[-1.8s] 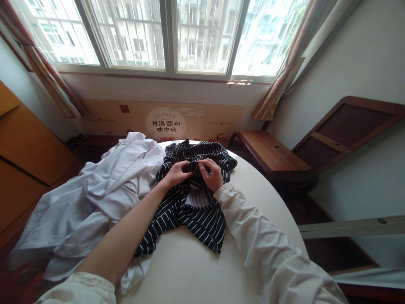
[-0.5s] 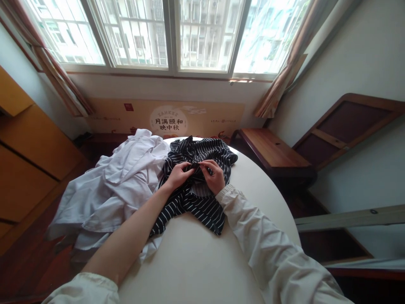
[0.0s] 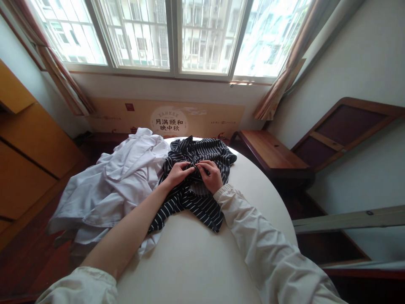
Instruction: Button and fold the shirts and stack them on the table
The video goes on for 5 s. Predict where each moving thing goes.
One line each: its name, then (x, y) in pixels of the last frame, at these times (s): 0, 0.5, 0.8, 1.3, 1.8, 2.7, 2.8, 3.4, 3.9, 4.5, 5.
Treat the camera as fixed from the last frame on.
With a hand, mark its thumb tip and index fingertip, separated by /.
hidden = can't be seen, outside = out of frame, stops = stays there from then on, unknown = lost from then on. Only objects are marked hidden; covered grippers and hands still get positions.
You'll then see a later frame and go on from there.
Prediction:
left hand: (196, 168)/(194, 169) (196, 166)/(193, 169) (195, 167)/(194, 168) (196, 167)/(193, 168) (195, 166)/(194, 169) (190, 159)/(189, 160) (189, 158)/(186, 156) (187, 176)/(188, 174) (187, 168)/(184, 167) (188, 179)/(184, 179) (190, 162)/(186, 167)
right hand: (199, 167)/(195, 165) (198, 169)/(195, 165) (198, 168)/(195, 165) (198, 168)/(196, 166) (198, 168)/(198, 168) (194, 175)/(196, 173) (198, 170)/(198, 170) (210, 162)/(210, 163) (200, 179)/(208, 174) (205, 167)/(209, 174) (207, 155)/(209, 164)

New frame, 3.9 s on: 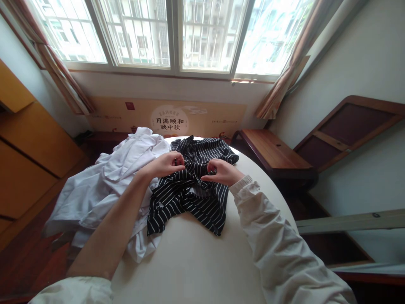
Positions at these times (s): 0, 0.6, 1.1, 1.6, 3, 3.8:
left hand: (188, 169)/(185, 167) (189, 179)/(184, 180) (191, 163)/(187, 167) (192, 167)/(188, 171) (198, 165)/(195, 168) (199, 165)/(195, 169)
right hand: (201, 180)/(210, 175) (206, 167)/(211, 174) (208, 155)/(211, 164) (202, 164)/(202, 166) (198, 168)/(196, 166) (196, 166)/(196, 164)

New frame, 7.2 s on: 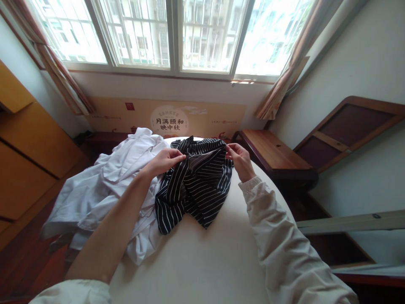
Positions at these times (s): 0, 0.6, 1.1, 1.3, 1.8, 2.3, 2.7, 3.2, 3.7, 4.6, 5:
left hand: (187, 157)/(184, 162) (194, 164)/(191, 170) (198, 162)/(195, 169) (197, 166)/(197, 168) (199, 167)/(197, 168) (198, 166)/(195, 169) (197, 165)/(195, 169) (199, 165)/(197, 166) (200, 165)/(197, 167) stops
right hand: (225, 145)/(225, 148) (210, 156)/(209, 158) (200, 165)/(199, 162) (201, 166)/(201, 161) (201, 166)/(199, 166) (200, 164)/(199, 165) (196, 169)/(196, 167) (197, 167)/(198, 169) stops

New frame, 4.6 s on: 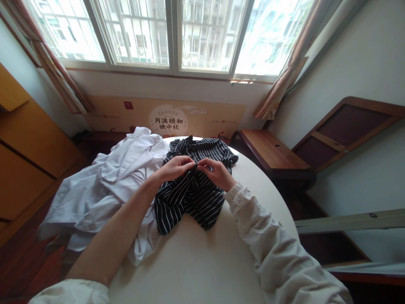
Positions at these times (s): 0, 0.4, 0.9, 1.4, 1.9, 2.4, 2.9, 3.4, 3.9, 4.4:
left hand: (197, 164)/(196, 168) (199, 164)/(196, 169) (200, 166)/(197, 172) (202, 166)/(200, 170) (204, 167)/(202, 169) (197, 162)/(196, 164) (191, 154)/(188, 159) (191, 171)/(181, 174) (192, 165)/(186, 170) (196, 168)/(182, 170)

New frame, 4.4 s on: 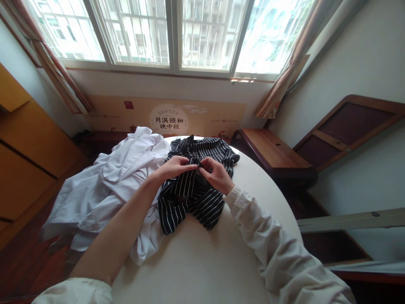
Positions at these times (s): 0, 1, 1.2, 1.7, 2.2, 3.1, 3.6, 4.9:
left hand: (198, 168)/(184, 170) (199, 168)/(184, 170) (199, 167)/(186, 170) (198, 165)/(188, 170) (199, 165)/(189, 170) (199, 167)/(198, 169) (200, 169)/(200, 170) (176, 162)/(173, 161)
right hand: (199, 169)/(199, 167) (201, 167)/(201, 165) (200, 168)/(198, 166) (199, 166)/(198, 165) (196, 167)/(198, 165) (201, 166)/(195, 164) (202, 168)/(198, 168) (233, 157)/(233, 156)

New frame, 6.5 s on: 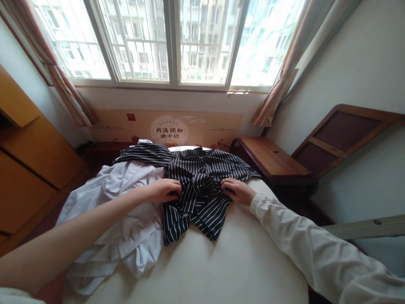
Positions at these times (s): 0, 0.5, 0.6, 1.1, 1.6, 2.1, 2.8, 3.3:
black shirt with white stripes: (197, 185) (202, 191) (203, 193) (203, 196) (200, 189) (198, 189) (200, 190) (209, 194)
left hand: (178, 199)/(179, 197) (169, 197)/(155, 199) (175, 193)/(164, 198) (183, 164)/(178, 157) (175, 146)/(175, 146) (193, 183)/(193, 175) (201, 202)/(204, 205) (188, 211)/(194, 187)
right hand: (223, 193)/(222, 192) (247, 197)/(250, 200) (242, 188)/(247, 195) (230, 164)/(236, 157) (232, 151)/(232, 145) (208, 181)/(207, 171) (231, 200)/(233, 203) (238, 194)/(238, 191)

